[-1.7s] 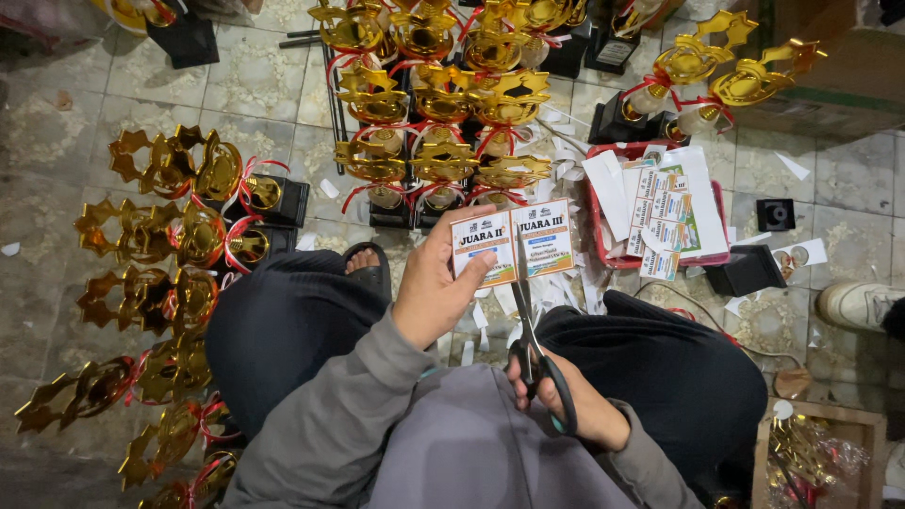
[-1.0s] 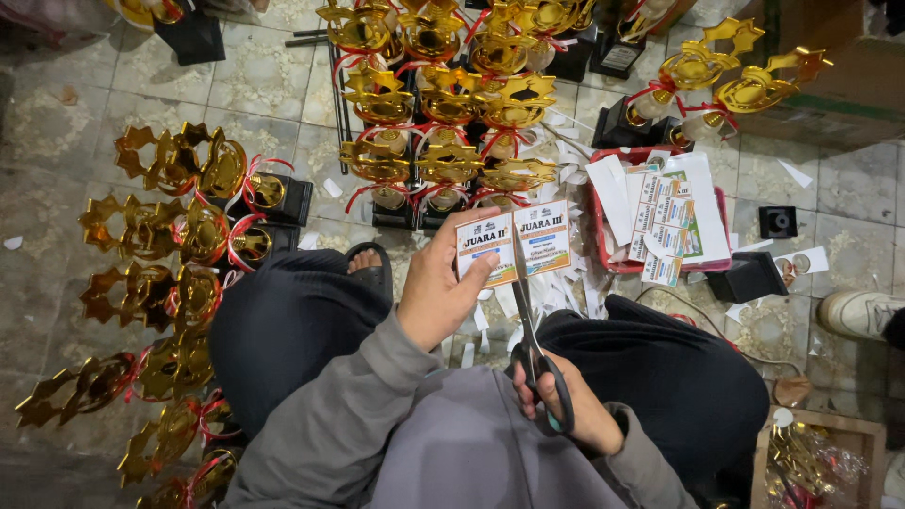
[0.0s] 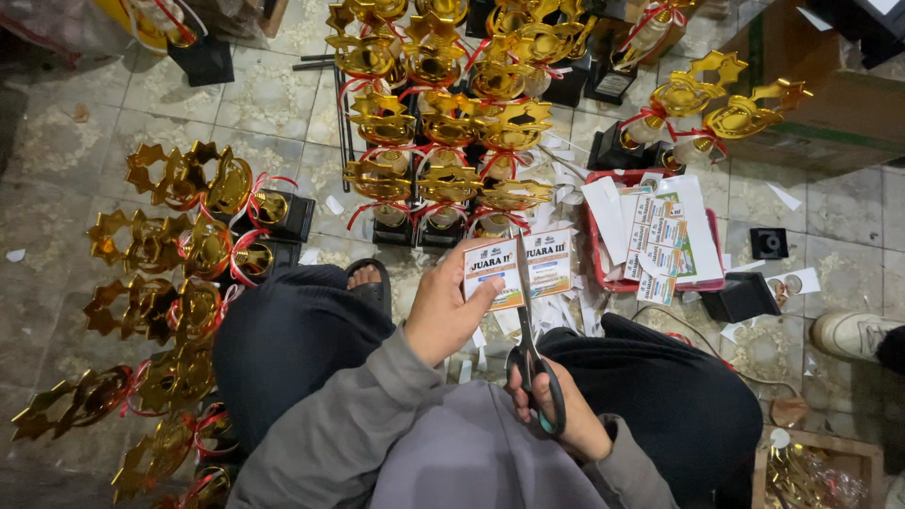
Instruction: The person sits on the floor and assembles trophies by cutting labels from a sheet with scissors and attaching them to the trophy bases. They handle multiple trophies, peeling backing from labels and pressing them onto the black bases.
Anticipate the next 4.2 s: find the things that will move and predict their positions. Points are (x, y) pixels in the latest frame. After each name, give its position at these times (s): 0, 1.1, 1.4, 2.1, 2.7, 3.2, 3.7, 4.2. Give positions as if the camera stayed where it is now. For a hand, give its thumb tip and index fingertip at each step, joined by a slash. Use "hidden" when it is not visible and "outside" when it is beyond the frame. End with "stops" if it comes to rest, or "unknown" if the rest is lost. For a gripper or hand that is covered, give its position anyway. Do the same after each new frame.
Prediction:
black-handled scissors: (527, 346) (536, 344) (531, 343) (493, 349) (485, 343) stops
JUARA I label: hidden hidden hidden (488, 288) hidden hidden hidden (488, 254)
JUARA II label: (492, 274) (506, 288) (501, 291) (429, 230) (437, 258) (476, 300) (474, 314) (457, 294)
JUARA III label: (547, 263) (558, 277) (551, 277) (466, 233) hidden hidden hidden hidden
left hand: (499, 280)/(499, 243) (509, 297)/(511, 262) (490, 263)/(527, 256) (445, 220)/(431, 200) (453, 255)/(444, 198) (498, 274)/(489, 283) (484, 254)/(495, 253) (467, 236)/(488, 258)
right hand: (541, 377)/(514, 389) (548, 377)/(519, 385) (540, 374)/(512, 383) (506, 372)/(520, 364) (483, 324)/(479, 293) (474, 291)/(472, 274) (465, 287)/(465, 302) (506, 263)/(494, 259)

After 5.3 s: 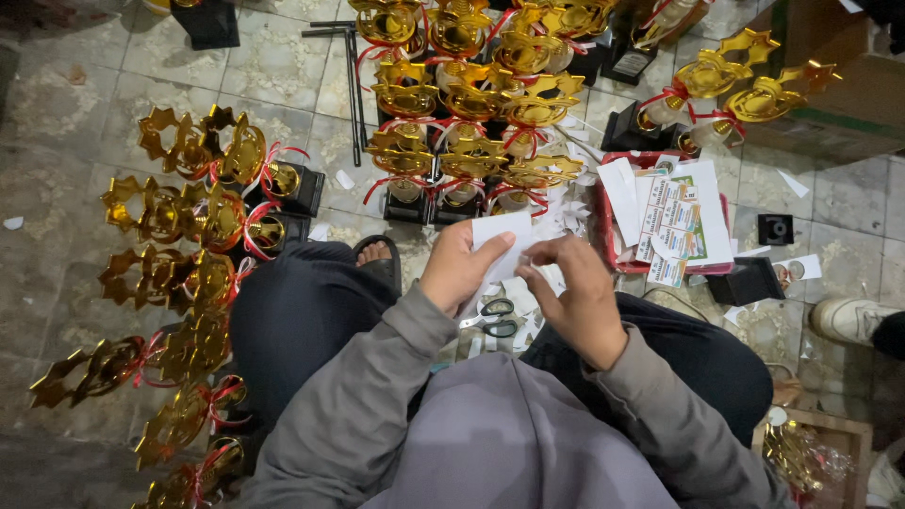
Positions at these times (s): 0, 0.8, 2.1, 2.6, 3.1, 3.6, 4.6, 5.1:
JUARA I label: (501, 236) (512, 214) (548, 282) (532, 195) (538, 208) (527, 218) (553, 211) (573, 210)
left hand: (519, 235)/(515, 234) (494, 219)/(485, 209) (527, 252)/(531, 246) (491, 216)/(502, 214) (514, 231)/(508, 233) (508, 232)/(499, 241) (530, 253)/(524, 235) (506, 235)/(509, 218)
right hand: (521, 266)/(530, 260) (607, 259)/(618, 262) (585, 261)/(575, 233) (599, 240)/(602, 214) (541, 237)/(555, 224) (559, 215)/(566, 183) (557, 233)/(559, 236) (592, 231)/(597, 215)

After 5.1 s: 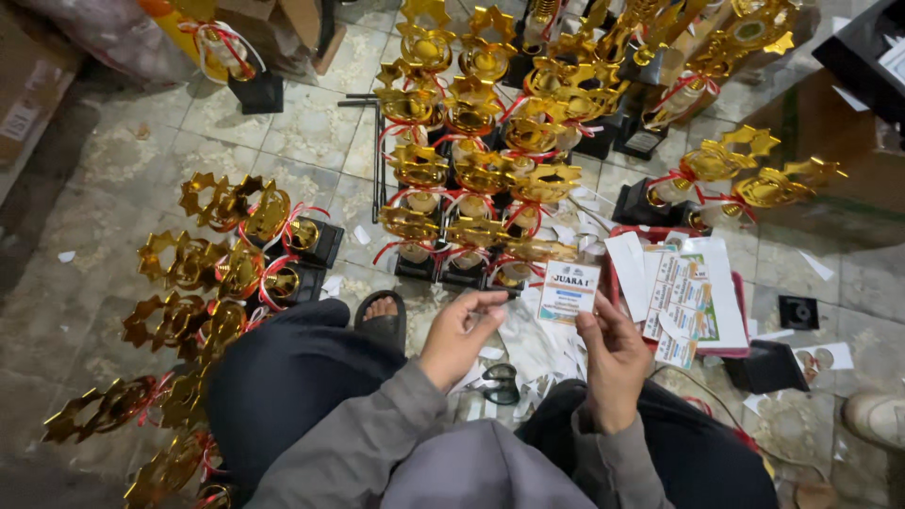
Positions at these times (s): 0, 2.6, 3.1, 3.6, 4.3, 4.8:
JUARA I label: (568, 293) (627, 252) (624, 337) (623, 332) (604, 370) (522, 393)
gold trophy with ribbon and black base: (426, 57) hidden (523, 279) (535, 278) (524, 254) (523, 252)
right hand: (586, 315)/(593, 298) (524, 387)/(590, 281) (516, 448)/(599, 348) (546, 411)/(605, 352) (623, 395)/(626, 403) (543, 404)/(550, 404)

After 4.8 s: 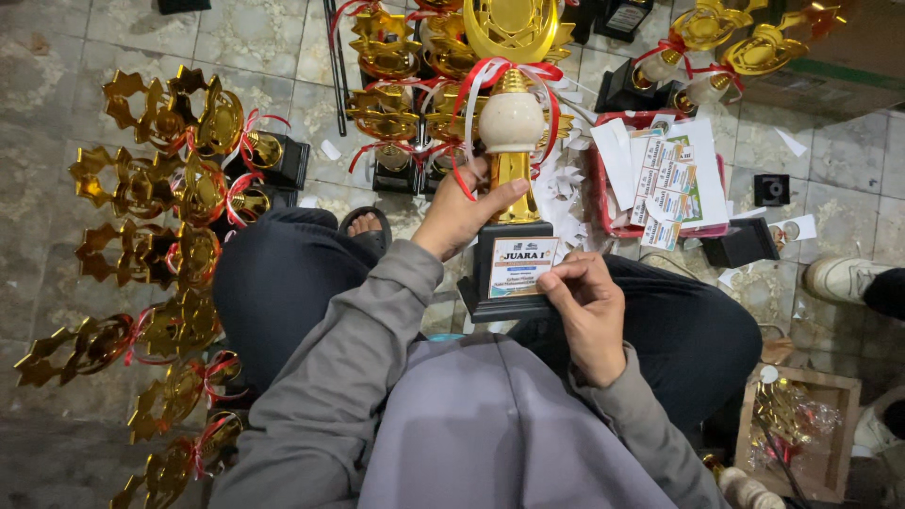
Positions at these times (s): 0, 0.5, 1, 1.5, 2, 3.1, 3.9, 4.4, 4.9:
JUARA I label: (522, 269) (516, 267) (510, 274) (523, 315) (495, 228) hidden hidden hidden hidden
JUARA II label: hidden hidden hidden hidden hidden hidden (388, 227) (445, 270) (511, 234)
gold trophy with ribbon and black base: (512, 123) (510, 125) (515, 136) (565, 188) (533, 146) (472, 219) (495, 214) (505, 208) (519, 199)
left hand: (536, 183)/(522, 175) (530, 186)/(513, 177) (527, 197)/(508, 183) (558, 257)/(534, 222) (516, 215)/(494, 182) (396, 172)/(370, 127) (369, 136)/(416, 127) (443, 169)/(509, 184) (471, 189)/(497, 224)
right hand: (544, 276)/(550, 276) (537, 279)/(550, 275) (523, 284)/(542, 284) (518, 286)/(536, 246) (715, 248)/(783, 114) (502, 203)/(503, 188) (528, 207)/(531, 193) (444, 273)/(470, 240) (531, 242)/(521, 229)

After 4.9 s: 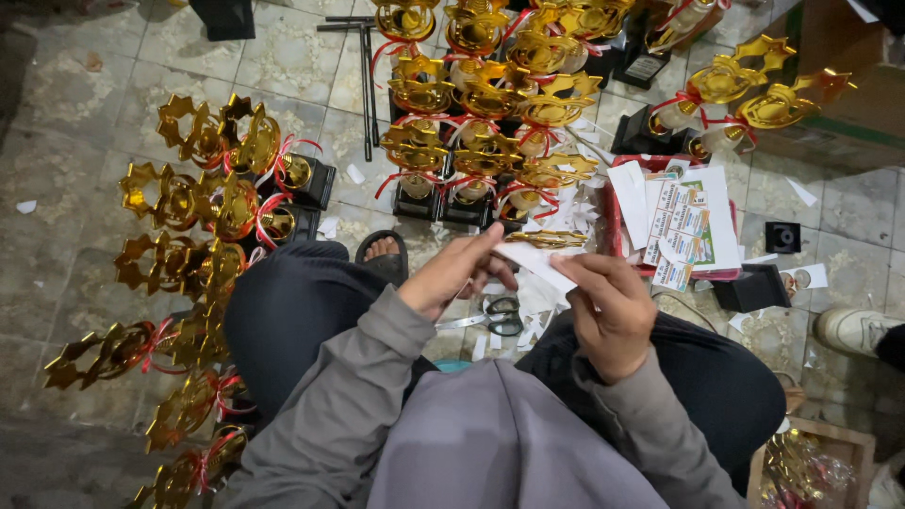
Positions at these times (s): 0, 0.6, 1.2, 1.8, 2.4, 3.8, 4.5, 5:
JUARA II label: (537, 269) (494, 279) (485, 280) (535, 239) (536, 255) (564, 253) (598, 214) outside
left hand: (501, 223)/(521, 258) (509, 255)/(514, 256) (509, 259)/(513, 259) (516, 241)/(511, 228) (535, 260)/(539, 247) (522, 234)/(528, 255) (505, 214)/(530, 204) (503, 201)/(525, 199)
right hand: (557, 278)/(549, 265) (524, 300)/(512, 298) (515, 287)/(508, 288) (564, 296)/(581, 268) (550, 240)/(565, 228) (626, 243)/(635, 222) (641, 212)/(645, 211) outside

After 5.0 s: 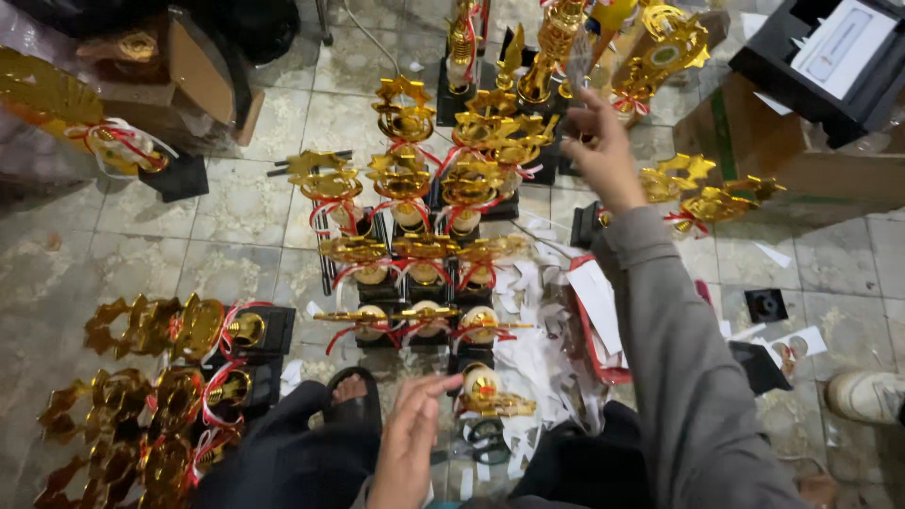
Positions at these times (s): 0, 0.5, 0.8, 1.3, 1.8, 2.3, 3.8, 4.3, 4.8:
JUARA II label: (577, 71) (541, 64) (605, 43) (639, 96) (694, 181) (800, 345) (482, 501) (475, 499) outside
gold trophy with ribbon and black base: (518, 153) (518, 165) (539, 167) (657, 211) (582, 379) (517, 369) (475, 312) (447, 320) (486, 358)
left hand: (428, 401)/(458, 380) (435, 392)/(462, 381) (437, 398)/(462, 380) (447, 463)/(453, 388) outside/(552, 440) (506, 488)/(511, 397) (476, 405)/(460, 357) (456, 408)/(436, 364) (483, 481)/(465, 412)
right hand: (567, 142)/(580, 90) (544, 140)/(550, 91) (587, 116)/(609, 64) outside outside (770, 401)/(810, 426) outside outside outside/(484, 425)

